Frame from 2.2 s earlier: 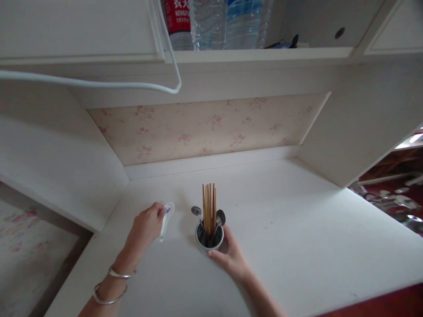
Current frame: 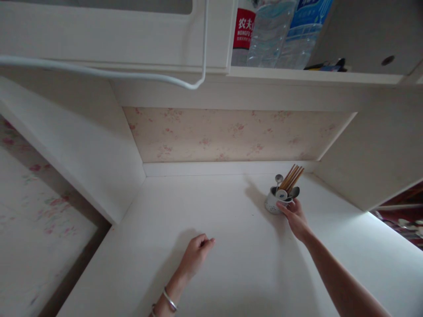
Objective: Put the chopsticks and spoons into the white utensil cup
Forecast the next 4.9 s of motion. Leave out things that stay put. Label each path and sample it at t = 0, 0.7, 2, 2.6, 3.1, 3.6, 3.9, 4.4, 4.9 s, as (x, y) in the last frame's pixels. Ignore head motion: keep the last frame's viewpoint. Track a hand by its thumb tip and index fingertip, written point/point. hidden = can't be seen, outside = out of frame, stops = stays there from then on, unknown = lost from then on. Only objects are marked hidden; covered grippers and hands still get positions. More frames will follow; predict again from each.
white perforated utensil cup: (277, 202) (275, 200) (275, 200) (275, 200) (275, 200) (273, 199) (241, 231) (198, 292) (205, 290)
white ceramic spoon: (282, 195) (281, 194) (281, 194) (281, 194) (281, 194) (276, 191) (244, 211) (190, 253) (183, 251)
large metal spoon: (294, 192) (294, 195) (294, 195) (294, 195) (294, 195) (289, 190) (252, 205) (193, 241) (185, 239)
small long-handled metal spoon: (279, 180) (284, 181) (284, 181) (284, 181) (284, 181) (278, 179) (233, 197) (172, 249) (167, 246)
bunch of wooden chopsticks: (291, 179) (297, 181) (297, 181) (297, 181) (297, 181) (291, 178) (242, 192) (179, 238) (175, 237)
left hand: (215, 239)/(206, 249) (214, 239)/(205, 249) (214, 241)/(209, 250) (214, 240)/(209, 250) (216, 239)/(208, 250) (211, 236)/(203, 246) (190, 224)/(194, 221) (175, 221)/(185, 214) (174, 223)/(179, 222)
right hand: (279, 204)/(286, 195) (288, 208)/(298, 198) (215, 242)/(222, 259) (215, 242)/(222, 259) (274, 214)/(291, 210) (262, 199)/(271, 196) (242, 230)/(239, 222) (201, 287)/(191, 272) (207, 263)/(198, 282)

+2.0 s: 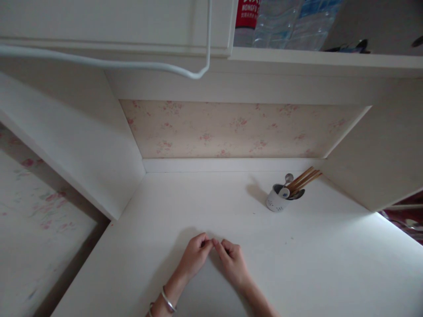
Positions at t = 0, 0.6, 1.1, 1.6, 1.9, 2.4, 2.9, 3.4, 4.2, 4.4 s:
white perforated utensil cup: (278, 199) (278, 199) (278, 199) (275, 197) (241, 231) (194, 295) (202, 293) (207, 280) (227, 302) (237, 289)
white ceramic spoon: (284, 193) (284, 193) (284, 193) (280, 189) (244, 210) (187, 254) (179, 251) (186, 241) (167, 222) (167, 214)
large metal spoon: (298, 194) (298, 194) (298, 194) (293, 188) (253, 204) (189, 242) (181, 239) (180, 234) (179, 228) (177, 225)
small long-handled metal spoon: (289, 179) (289, 179) (289, 179) (282, 177) (233, 195) (166, 250) (162, 247) hidden hidden hidden
bunch of wooden chopsticks: (303, 180) (303, 180) (303, 180) (296, 176) (243, 191) (174, 239) (171, 237) (178, 235) (169, 241) (166, 231)
left hand: (213, 240)/(207, 249) (213, 239)/(208, 249) (215, 238)/(207, 248) (209, 234)/(202, 245) (189, 222)/(192, 219) (173, 219)/(184, 212) (172, 221)/(177, 219) (182, 225)/(183, 219) (172, 209)/(167, 200) (172, 201)/(167, 189)
right hand: (214, 241)/(221, 258) (214, 241)/(221, 258) (276, 213)/(294, 209) (264, 197)/(274, 194) (242, 230)/(239, 221) (197, 290)/(188, 272) (204, 264)/(195, 283) (211, 247)/(197, 268) (240, 293)/(216, 299) (245, 282)/(226, 276)

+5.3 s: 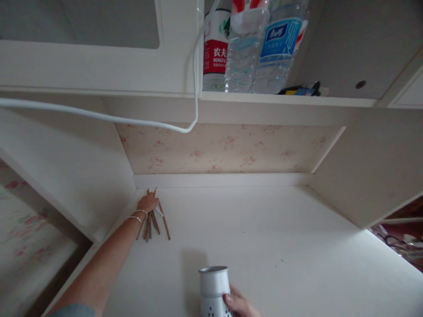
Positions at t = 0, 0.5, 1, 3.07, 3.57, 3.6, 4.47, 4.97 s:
white perforated utensil cup: (215, 294) (214, 290) (214, 292) (215, 262) (189, 199) (188, 197) (178, 188) (178, 188)
white ceramic spoon: (159, 211) (159, 206) (159, 201) (160, 199) stops
bunch of wooden chopsticks: (149, 222) (160, 219) (152, 214) (152, 207) (148, 211) stops
left hand: (157, 199)/(155, 198) (171, 195)/(169, 194) (161, 193)/(160, 190) (161, 217)/(159, 206) (163, 286)/(167, 264) (163, 287)/(167, 265) (163, 285)/(168, 264) (207, 261)/(216, 251)
right hand: (226, 299)/(208, 287) (225, 294)/(207, 284) (224, 295)/(207, 286) (215, 266)/(214, 249) (183, 205)/(193, 195) (182, 204)/(191, 193) (184, 216)/(191, 201) (208, 257)/(204, 257)

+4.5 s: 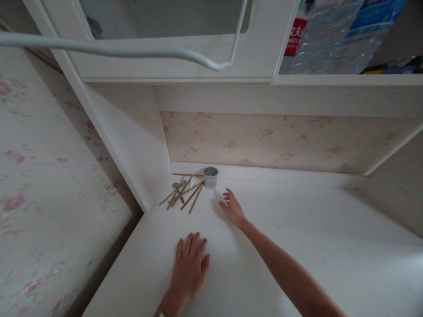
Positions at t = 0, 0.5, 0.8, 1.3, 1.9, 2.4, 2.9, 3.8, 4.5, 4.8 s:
large metal spoon: (181, 195) (181, 195) (181, 195) (181, 195) (181, 195) (181, 195) (181, 195) (181, 195) (181, 195) (187, 202)
bunch of wooden chopsticks: (182, 194) (182, 194) (182, 194) (182, 194) (182, 194) (182, 194) (182, 194) (182, 194) (190, 196) (190, 198)
left hand: (206, 256)/(209, 240) (246, 245)/(254, 237) (246, 242)/(254, 243) (246, 243)/(253, 245) (246, 244)/(253, 244) (246, 245)/(253, 244) (210, 204)/(206, 196) (200, 182)/(193, 176) (203, 186)/(192, 176) (203, 184)/(193, 179)
right hand: (220, 202)/(226, 190) (249, 241)/(243, 241) (249, 238)/(243, 241) (248, 238)/(243, 242) (249, 239)/(243, 243) (249, 239)/(243, 242) (246, 238)/(242, 243) (251, 234)/(247, 241) stops

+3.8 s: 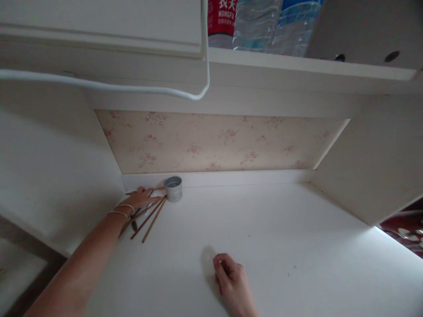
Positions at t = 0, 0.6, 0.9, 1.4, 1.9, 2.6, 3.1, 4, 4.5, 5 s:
white perforated utensil cup: (174, 188) (174, 188) (174, 188) (174, 188) (174, 188) (174, 188) (174, 188) (174, 188) (180, 196) (185, 192)
white ceramic spoon: (156, 195) (156, 195) (157, 198) (151, 213) (144, 246) (149, 269) stops
large metal spoon: (133, 223) (133, 223) (135, 230) hidden hidden hidden (121, 284) stops
small long-handled metal spoon: hidden hidden hidden (98, 249) (72, 307) (85, 289) stops
bunch of wooden chopsticks: (147, 218) (147, 218) (148, 220) (148, 221) (144, 237) (132, 286) (130, 278) (128, 283) stops
single wooden chopstick: (147, 190) (145, 192) (144, 197) (142, 207) (144, 234) (164, 236) (164, 227) (164, 223) (160, 224) (160, 224)
left hand: (160, 197)/(153, 191) (163, 201)/(151, 190) (163, 200)/(152, 195) (158, 214)/(149, 207) (146, 252)/(146, 237) (156, 234)/(159, 228) (150, 229)/(153, 230) (143, 242)/(147, 243) (207, 305)/outside (204, 302)/outside
right hand: (215, 259)/(212, 268) (214, 262)/(210, 269) (215, 260)/(211, 267) (215, 263)/(211, 269) (213, 271)/(208, 274) (209, 279)/(206, 278) (206, 279)/(204, 281) (206, 271)/(203, 276) (181, 215)/(185, 196) (185, 196)/(185, 193)

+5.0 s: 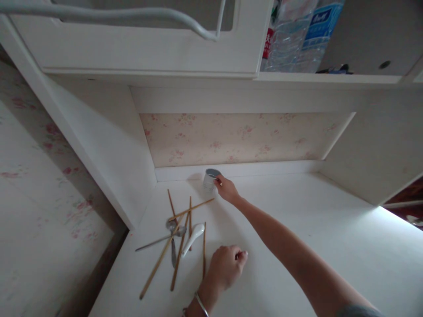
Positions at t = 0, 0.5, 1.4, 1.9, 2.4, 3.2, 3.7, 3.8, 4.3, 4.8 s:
white perforated utensil cup: (211, 180) (241, 217) (248, 226) stops
white ceramic spoon: (194, 236) (194, 236) (194, 236) (209, 230) (217, 237) (215, 249) stops
small long-handled metal spoon: (159, 240) (159, 240) (159, 240) (179, 247) (186, 256) hidden hidden hidden hidden (192, 254)
bunch of wooden chopsticks: (180, 245) (180, 245) (184, 249) (197, 253) (205, 257) (211, 268) stops
single wooden chopstick: (192, 209) (192, 209) (192, 209) (207, 211) (218, 217) (224, 218) (222, 214) (224, 208) (255, 181) (250, 203)
left hand: (245, 252)/(242, 264) (245, 250)/(242, 264) (194, 223)/(186, 210) (219, 229)/(208, 220) (225, 237)/(215, 227) (210, 228)/(209, 228) (221, 217)/(220, 220) (222, 211)/(222, 214) (261, 189)/(255, 186) (253, 208)/(251, 209)
right hand: (216, 181)/(214, 180) (251, 220)/(248, 218) (275, 232)/(269, 226) (271, 234)/(264, 229) (271, 233)/(264, 230) (272, 235)/(266, 231) (273, 236)/(267, 229) (273, 235)/(267, 229) (273, 236)/(267, 230) (272, 235)/(265, 232)

